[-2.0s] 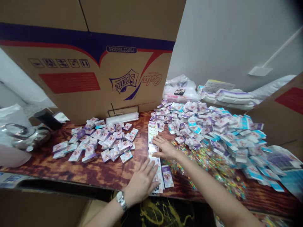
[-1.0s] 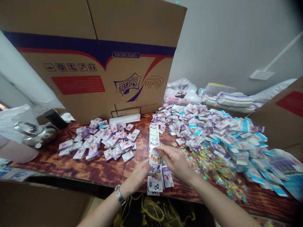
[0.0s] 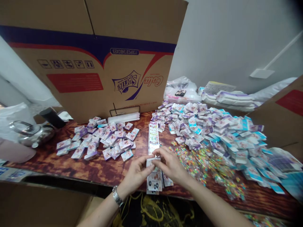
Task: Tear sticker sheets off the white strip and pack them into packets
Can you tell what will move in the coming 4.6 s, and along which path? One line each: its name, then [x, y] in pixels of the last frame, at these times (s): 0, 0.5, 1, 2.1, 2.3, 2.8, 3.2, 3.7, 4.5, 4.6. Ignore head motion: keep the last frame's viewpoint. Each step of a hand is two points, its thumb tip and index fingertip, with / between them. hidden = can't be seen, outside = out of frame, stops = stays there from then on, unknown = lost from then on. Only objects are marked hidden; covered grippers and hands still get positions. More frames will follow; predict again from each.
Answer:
white nail sticker strip: [152, 160] [149, 163] [168, 128] [176, 129] [177, 139] [173, 135] [166, 139] [165, 142] hidden hidden
small purple and white packet: hidden hidden hidden hidden hidden [153, 124] [142, 145] [148, 155] [149, 161] [150, 161]
left hand: [153, 163]/[155, 158] [150, 165]/[152, 165] [153, 161]/[153, 157] [172, 135]/[172, 132] [170, 131]/[170, 127] [153, 131]/[152, 123] [145, 151]/[144, 143] [149, 160]/[151, 147] [147, 168]/[152, 152] [147, 168]/[151, 151]
right hand: [154, 160]/[153, 156] [152, 164]/[153, 166] [166, 126]/[164, 127] [180, 128]/[179, 130] [179, 139]/[180, 141] [173, 137]/[171, 136] [167, 139]/[167, 139] [166, 143]/[163, 140] [163, 164]/[155, 164] [163, 163]/[155, 162]

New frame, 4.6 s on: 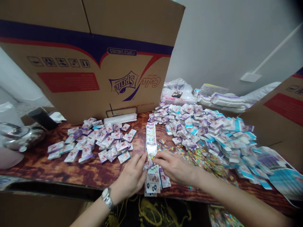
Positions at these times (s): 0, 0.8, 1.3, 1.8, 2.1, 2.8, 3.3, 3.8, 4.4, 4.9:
left hand: [145, 170]/[150, 153] [145, 169]/[150, 155] [144, 168]/[149, 156] [147, 167]/[149, 153] [149, 170]/[152, 157] [146, 169]/[147, 154] [147, 168]/[146, 152] [130, 143]/[127, 129] [153, 178]/[156, 165] [149, 162]/[156, 166]
right hand: [162, 165]/[153, 164] [154, 162]/[153, 162] [155, 162]/[155, 166] [156, 166]/[152, 163] [158, 164]/[151, 162] [154, 161]/[151, 159] [153, 171]/[149, 157] [153, 151]/[152, 137] [152, 152]/[150, 140] [156, 151]/[150, 145]

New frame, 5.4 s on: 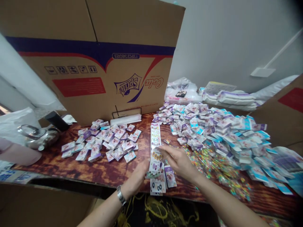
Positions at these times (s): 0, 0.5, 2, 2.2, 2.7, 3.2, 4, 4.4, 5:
white nail sticker strip: [156, 163] [150, 161] [172, 170] [173, 172] [176, 180] [167, 141] hidden hidden hidden
small purple and white packet: [170, 177] [170, 177] [170, 177] [170, 177] [170, 174] [156, 161] [153, 158] stops
left hand: [152, 160]/[160, 161] [148, 160]/[154, 156] [159, 163]/[158, 160] [163, 169]/[164, 167] [171, 172]/[175, 175] [158, 162]/[158, 153] [151, 163]/[152, 151] [152, 166]/[154, 152] [152, 164]/[154, 149]
right hand: [162, 154]/[156, 150] [156, 173]/[150, 165] [173, 164]/[172, 167] [173, 180]/[172, 180] [178, 168]/[177, 169] [168, 139]/[169, 138] [165, 151]/[161, 150] [162, 164]/[160, 165] [160, 159]/[155, 157]

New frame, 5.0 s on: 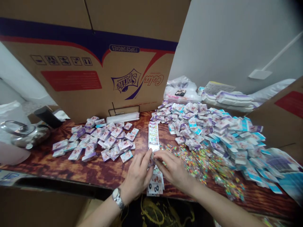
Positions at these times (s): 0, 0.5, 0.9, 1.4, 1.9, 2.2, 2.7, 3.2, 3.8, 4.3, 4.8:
white nail sticker strip: hidden hidden hidden hidden hidden hidden hidden hidden [154, 158] [154, 154] [149, 163]
left hand: [150, 166]/[152, 151] [150, 165]/[154, 151] [150, 165]/[154, 151] [150, 165]/[156, 156] [151, 165]/[151, 150] [151, 164]/[151, 149] [149, 163]/[149, 147] [148, 165]/[149, 148] [124, 139]/[118, 126] [158, 180]/[159, 166] [143, 150]/[156, 154]
right hand: [159, 161]/[153, 159] [157, 158]/[159, 155] [162, 163]/[156, 158] [160, 160]/[156, 155] [157, 158]/[155, 156] [158, 161]/[152, 157] [157, 159]/[154, 153] [154, 166]/[151, 156] [154, 152]/[153, 135] [153, 150]/[150, 142] [161, 175]/[149, 173]

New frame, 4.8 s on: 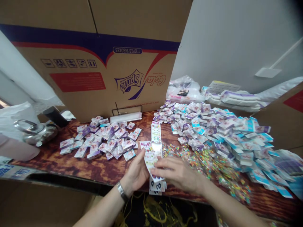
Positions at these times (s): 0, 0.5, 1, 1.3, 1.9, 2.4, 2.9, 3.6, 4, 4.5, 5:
white nail sticker strip: [151, 161] [152, 175] [152, 175] [149, 179] [144, 165] [149, 167] [153, 162] [151, 160] [154, 162] [161, 153] [177, 130]
left hand: [146, 149]/[159, 153] [160, 164]/[163, 166] [161, 169]/[161, 168] [158, 173]/[160, 171] [142, 148]/[155, 155] [149, 154]/[152, 157] [156, 167]/[159, 162] [151, 160]/[155, 160] [154, 165]/[154, 161] [159, 163]/[156, 153] [158, 164]/[160, 158]
right hand: [164, 174]/[152, 171] [159, 150]/[159, 154] [157, 149]/[160, 155] [162, 139]/[160, 139] [156, 184]/[150, 172] [160, 178]/[154, 178] [162, 152]/[157, 149] [157, 165]/[154, 166] [156, 163]/[155, 162] [169, 151]/[169, 154] [180, 133]/[179, 137]

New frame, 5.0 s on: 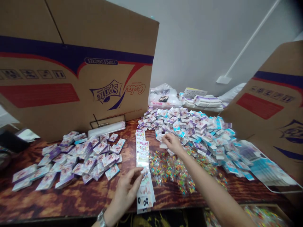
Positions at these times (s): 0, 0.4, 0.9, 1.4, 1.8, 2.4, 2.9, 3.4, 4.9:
white nail sticker strip: [160, 137] [159, 140] [157, 144] [157, 152] [153, 155] [147, 162] [141, 170] [141, 168] hidden
small purple and white packet: hidden [143, 181] [132, 175] [137, 178] [135, 176] [135, 179] [138, 177] [138, 175] [135, 173]
left hand: [142, 177]/[145, 170] [145, 191]/[141, 159] [133, 181]/[131, 167] [139, 183]/[136, 168] [135, 181]/[134, 168] [134, 185]/[136, 170] [136, 184]/[138, 167] [135, 181]/[138, 164] [134, 182]/[132, 165]
right hand: [163, 139]/[162, 143] [141, 173]/[144, 178] [158, 146]/[157, 149] [157, 152]/[158, 150] [153, 157]/[152, 153] [147, 180]/[145, 181] [144, 170]/[143, 168] [146, 174]/[140, 172] [140, 175]/[135, 170]

